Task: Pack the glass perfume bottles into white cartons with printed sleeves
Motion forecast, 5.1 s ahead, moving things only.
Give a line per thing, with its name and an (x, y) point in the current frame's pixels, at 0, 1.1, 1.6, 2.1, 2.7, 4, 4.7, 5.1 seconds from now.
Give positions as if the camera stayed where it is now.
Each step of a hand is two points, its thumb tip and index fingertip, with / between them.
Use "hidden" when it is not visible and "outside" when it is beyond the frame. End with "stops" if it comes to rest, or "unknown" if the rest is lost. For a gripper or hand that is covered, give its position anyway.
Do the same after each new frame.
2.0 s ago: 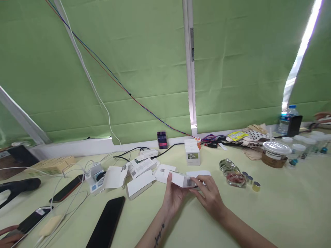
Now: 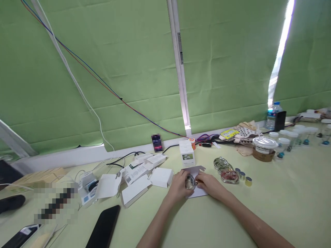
plain white inner carton: (196, 180) (194, 180) (194, 180) (194, 180) (191, 186) (141, 169) stops
oval glass perfume bottle: (190, 182) (222, 198) (234, 188) (234, 180) (232, 184) stops
gold bottle cap: (197, 182) (243, 191) (252, 185) (252, 184) (252, 189) stops
white sleeve with light green picture: (188, 157) (188, 157) (188, 157) (188, 157) (188, 157) (188, 185) (187, 187) (186, 187)
left hand: (192, 191)/(192, 176) (236, 213)/(221, 188) (250, 202)/(229, 178) (241, 189)/(227, 174) (192, 193)/(196, 170) (188, 201)/(181, 170) (194, 202)/(187, 177) (189, 193)/(186, 178)
right hand: (201, 184)/(197, 185) (241, 193)/(238, 187) (249, 188)/(251, 188) (251, 187)/(250, 180) (234, 201)/(226, 196) (196, 183)/(187, 184) (191, 179)/(186, 175) (192, 184)/(187, 169)

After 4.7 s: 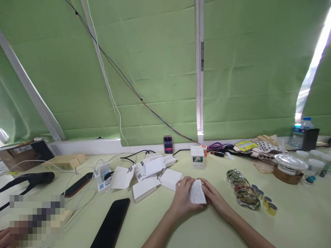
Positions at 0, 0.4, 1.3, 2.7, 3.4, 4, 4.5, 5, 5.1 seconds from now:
white sleeve with light green picture: (197, 192) (196, 191) (196, 189) (182, 179) (196, 181) (202, 175) (178, 169) (150, 162) (149, 176)
plain white inner carton: hidden hidden hidden (166, 176) (176, 176) (173, 171) (142, 167) (136, 175) (135, 175)
left hand: (204, 209)/(197, 181) (198, 199)/(197, 182) (197, 200)/(196, 181) (178, 171)/(183, 174) (184, 174)/(188, 178) (171, 168)/(171, 170) (145, 170)/(132, 168) (137, 173)/(130, 170) (137, 172)/(133, 169)
right hand: (202, 185)/(197, 179) (202, 190)/(198, 174) (205, 189)/(200, 185) (199, 191)/(196, 184) (205, 181)/(208, 186) (214, 175)/(213, 178) (185, 172)/(185, 173) (167, 175)/(159, 169) (171, 182)/(162, 180)

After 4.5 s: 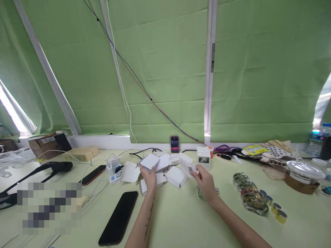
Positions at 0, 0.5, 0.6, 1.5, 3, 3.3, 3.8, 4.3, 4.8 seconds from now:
white sleeve with light green picture: (188, 165) (160, 157) (160, 170) stops
plain white inner carton: (150, 163) (144, 169) (143, 170) (142, 177) stops
oval green glass perfume bottle: (201, 194) (201, 194) (201, 194) (203, 190) (265, 215) (267, 211) (260, 212) stops
gold bottle cap: (217, 191) (217, 191) (217, 191) (209, 192) (290, 222) (287, 222) (289, 225) stops
white sleeve with dark green picture: (204, 161) (204, 161) (204, 161) (204, 161) (204, 161) (204, 161) (203, 161) (202, 158) (200, 203)
left hand: (152, 166)/(141, 163) (145, 168)/(140, 165) (146, 167)/(142, 164) (201, 197)/(207, 181) (274, 232)/(253, 207) (276, 226)/(254, 193) (218, 205)/(214, 208) (198, 195)/(199, 188) (202, 228)/(204, 186)
right hand: (192, 171)/(191, 172) (173, 172)/(165, 165) (177, 179)/(169, 176) (212, 194)/(207, 195) (285, 223)/(285, 219) (284, 221)/(287, 213) (205, 165)/(203, 158) (207, 163)/(202, 161) (207, 202)/(203, 203)

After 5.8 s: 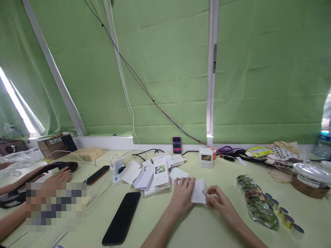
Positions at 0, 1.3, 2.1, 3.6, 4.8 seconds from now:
white sleeve with dark green picture: (198, 192) (192, 189) (194, 192) (181, 168) (181, 168)
plain white inner carton: hidden (216, 189) (216, 189) (211, 189) (185, 172)
left hand: (197, 199)/(197, 181) (185, 176)/(195, 179) (187, 180)/(193, 179) (209, 200)/(198, 179) (170, 174)/(174, 165)
right hand: (208, 194)/(207, 194) (206, 201)/(202, 191) (205, 199)/(203, 190) (222, 172)/(217, 176) (215, 199)/(211, 201)

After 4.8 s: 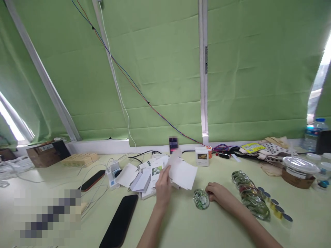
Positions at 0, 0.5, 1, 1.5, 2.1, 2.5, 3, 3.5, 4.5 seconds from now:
plain white inner carton: (182, 172) (153, 158) stops
oval green glass perfume bottle: (201, 199) (201, 199) (199, 194) (211, 204) (269, 223) (266, 219) stops
gold bottle cap: (209, 194) (209, 194) (208, 196) (226, 213) (297, 226) (294, 227) stops
white sleeve with amber picture: (202, 158) (202, 158) (202, 158) (202, 158) (202, 158) (202, 158) (200, 153) (201, 189) (198, 195)
left hand: (167, 175)/(171, 166) (179, 177)/(179, 171) (199, 203)/(202, 184) (221, 219)/(209, 196) (272, 237)/(257, 215) (240, 200)/(232, 189) (205, 157)/(194, 152) (204, 199)/(194, 184) (206, 211)/(194, 181)
right hand: (212, 197)/(208, 199) (211, 197)/(208, 200) (211, 199)/(205, 199) (224, 216)/(221, 213) (287, 225)/(288, 221) unknown

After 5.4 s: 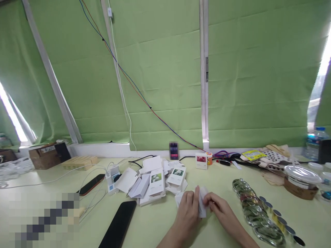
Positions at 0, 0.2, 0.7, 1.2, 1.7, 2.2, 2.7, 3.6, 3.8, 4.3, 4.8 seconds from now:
white sleeve with amber picture: (194, 203) (195, 204) (202, 207) (199, 211) (175, 220) (175, 220) (175, 220) (175, 220) (175, 220) (175, 220) (188, 222)
plain white inner carton: hidden hidden hidden (208, 209) (204, 209) (205, 210) (208, 208) (200, 203) (202, 205) (171, 165) (174, 172)
oval glass perfume bottle: hidden hidden hidden hidden (201, 212) (201, 212) (200, 213) (197, 213) (197, 215) (247, 238) (258, 236)
gold bottle cap: hidden hidden hidden hidden (213, 208) (212, 210) (245, 235) outside outside hidden hidden
left hand: (196, 207)/(198, 188) (195, 207)/(202, 190) (204, 216)/(206, 190) (200, 232)/(199, 197) (197, 207)/(196, 199) (199, 206)/(198, 206) (200, 211)/(202, 217) (187, 193)/(194, 194) (187, 193)/(196, 193) (165, 172)/(168, 167) (189, 231)/(192, 203)
right hand: (207, 200)/(203, 204) (207, 201)/(204, 203) (206, 209)/(201, 210) (214, 208)/(209, 210) (213, 212)/(207, 205) (215, 213)/(210, 213) (245, 236)/(237, 230) (200, 210)/(206, 211) (198, 214)/(206, 215) (262, 240)/(244, 233) (256, 236)/(240, 224)

